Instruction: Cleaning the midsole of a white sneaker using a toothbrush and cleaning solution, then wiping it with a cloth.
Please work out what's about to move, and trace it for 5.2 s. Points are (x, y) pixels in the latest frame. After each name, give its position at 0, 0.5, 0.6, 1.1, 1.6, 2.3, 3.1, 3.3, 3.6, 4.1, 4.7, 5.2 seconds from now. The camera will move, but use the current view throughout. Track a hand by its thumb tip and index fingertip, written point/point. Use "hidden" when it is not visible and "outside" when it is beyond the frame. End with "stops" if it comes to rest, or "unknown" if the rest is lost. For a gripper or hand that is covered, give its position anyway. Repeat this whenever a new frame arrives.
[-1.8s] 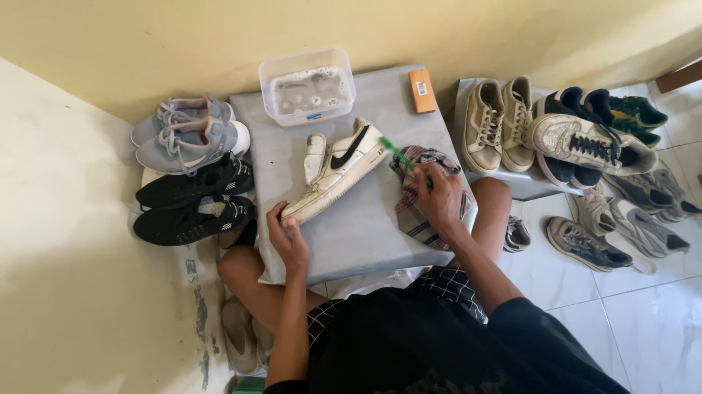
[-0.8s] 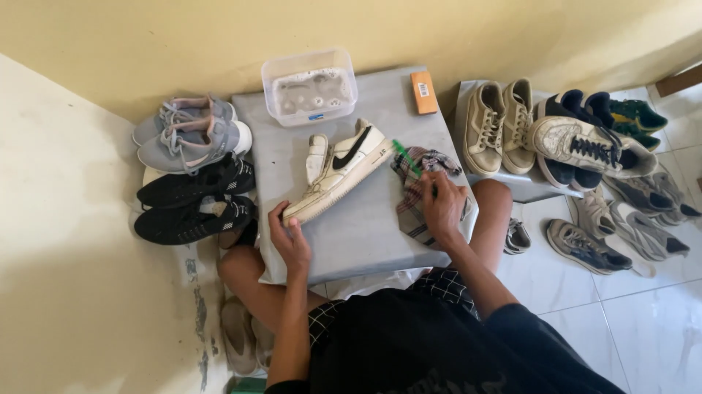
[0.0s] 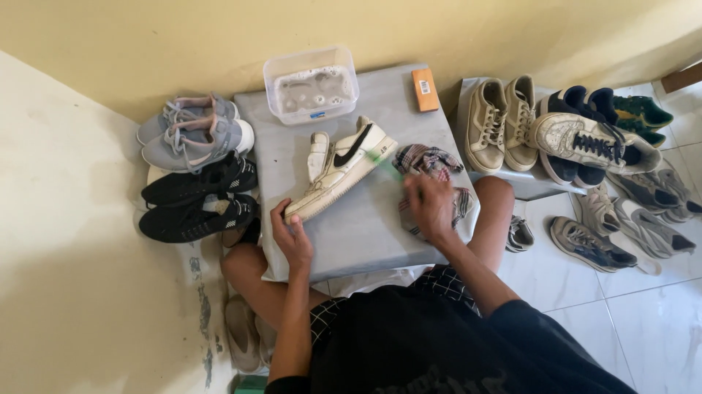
green toothbrush: (389, 169) (408, 157) (400, 166) (411, 159) (413, 155) (409, 158) (407, 155) (408, 155) (403, 158) (404, 153) stops
right hand: (405, 181)/(409, 187) (418, 174)/(423, 176) (410, 181)/(415, 185) (426, 174)/(428, 175) (425, 168)/(427, 170) (425, 173)/(426, 175) (419, 168)/(422, 174) (421, 170)/(425, 173) (415, 170)/(418, 173) (417, 166)/(418, 171) (418, 167)/(419, 172) (421, 161)/(419, 169)

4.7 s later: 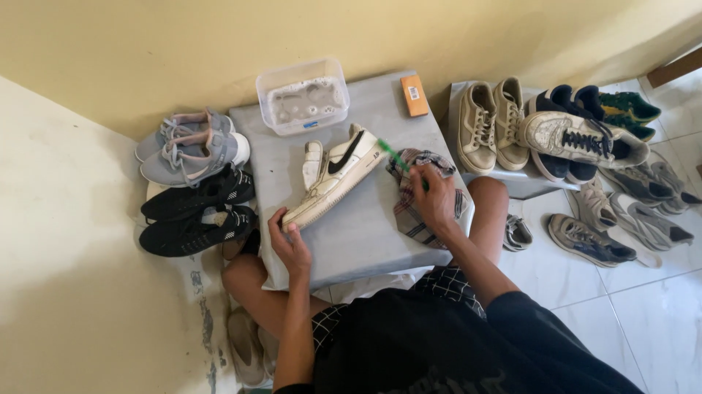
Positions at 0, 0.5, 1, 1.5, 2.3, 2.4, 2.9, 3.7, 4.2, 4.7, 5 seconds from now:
green toothbrush: (396, 158) (397, 157) (396, 159) (379, 175) (397, 159) (403, 157) (390, 167) (379, 177) (375, 182) (380, 174) (377, 184)
right hand: (409, 170)/(411, 176) (412, 164)/(410, 172) (408, 170)/(413, 173) (398, 185)/(398, 182) (416, 168)/(416, 170) (418, 168)/(418, 169) (407, 176)/(406, 175) (400, 183)/(401, 184) (396, 190)/(398, 189) (399, 182)/(399, 183) (401, 189)/(397, 188)

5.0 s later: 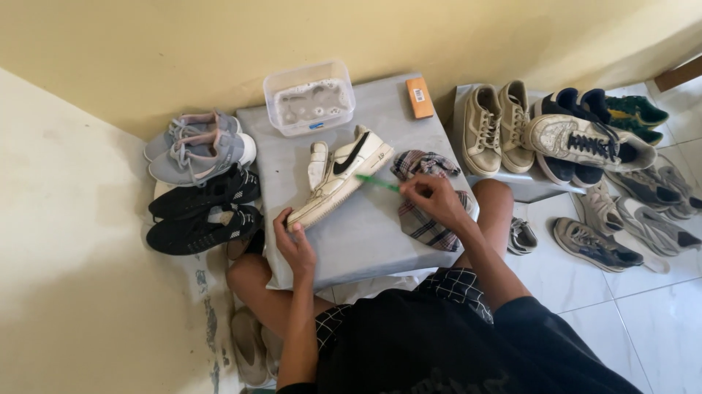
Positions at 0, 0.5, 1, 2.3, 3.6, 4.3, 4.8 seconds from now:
green toothbrush: (381, 184) (398, 166) (409, 160) (325, 102) (342, 107) stops
right hand: (405, 190)/(401, 188) (413, 178)/(416, 178) (424, 173)/(426, 173) (333, 100)/(336, 99) (359, 105)/(368, 113) stops

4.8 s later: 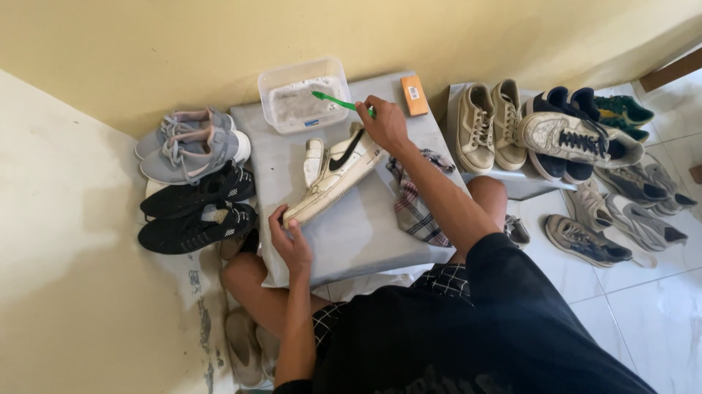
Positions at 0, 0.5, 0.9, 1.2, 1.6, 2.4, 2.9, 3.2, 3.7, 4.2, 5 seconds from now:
green toothbrush: (340, 102) (339, 103) (342, 98) (341, 96) (341, 101) (401, 164) (388, 170) (396, 158) (387, 171) (368, 198) (360, 196)
right hand: (356, 105)/(365, 114) (357, 107)/(365, 117) (360, 105)/(366, 111) (363, 101)/(368, 108) (362, 107)/(366, 119) (420, 180)/(421, 190) (410, 185)/(413, 191) (418, 173)/(423, 180) (411, 180)/(411, 181) (391, 211)/(390, 207) (382, 213)/(381, 216)

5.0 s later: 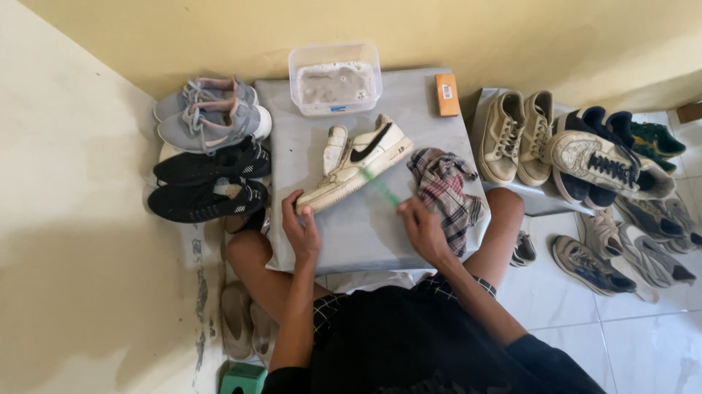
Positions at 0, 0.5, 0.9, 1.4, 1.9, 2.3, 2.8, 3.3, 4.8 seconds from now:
green toothbrush: (382, 187) (402, 179) (385, 198) (397, 184) (418, 170) (417, 168) (410, 168) (407, 169) (404, 158)
right hand: (402, 207)/(399, 211) (419, 201)/(411, 210) (405, 213)/(403, 222) (413, 208)/(408, 212) (433, 194)/(426, 207) (434, 188)/(430, 203) (426, 190)/(424, 202) (421, 191)/(417, 201) (421, 171)/(416, 182)

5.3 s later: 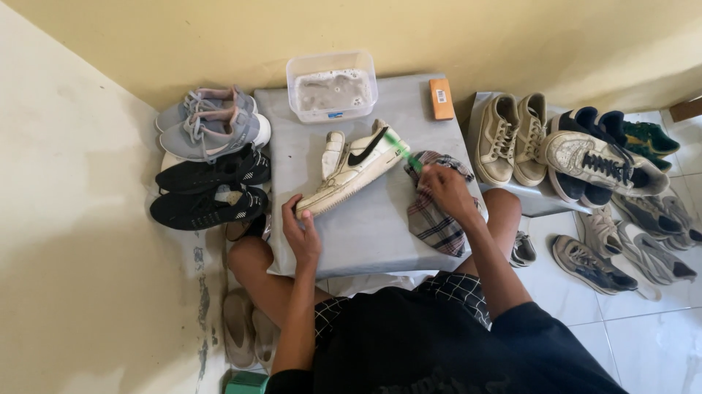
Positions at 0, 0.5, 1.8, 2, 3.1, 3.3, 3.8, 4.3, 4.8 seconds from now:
green toothbrush: (407, 154) (406, 157) (409, 153) (398, 162) (397, 170) (394, 171) (405, 160) (412, 156) (414, 157)
right hand: (425, 172)/(423, 179) (422, 175)/(420, 189) (425, 168)/(424, 183) (420, 180)/(415, 185) (419, 183)/(418, 201) (418, 186)/(415, 200) (423, 176)/(420, 188) (430, 174)/(428, 183) (432, 172)/(432, 188)

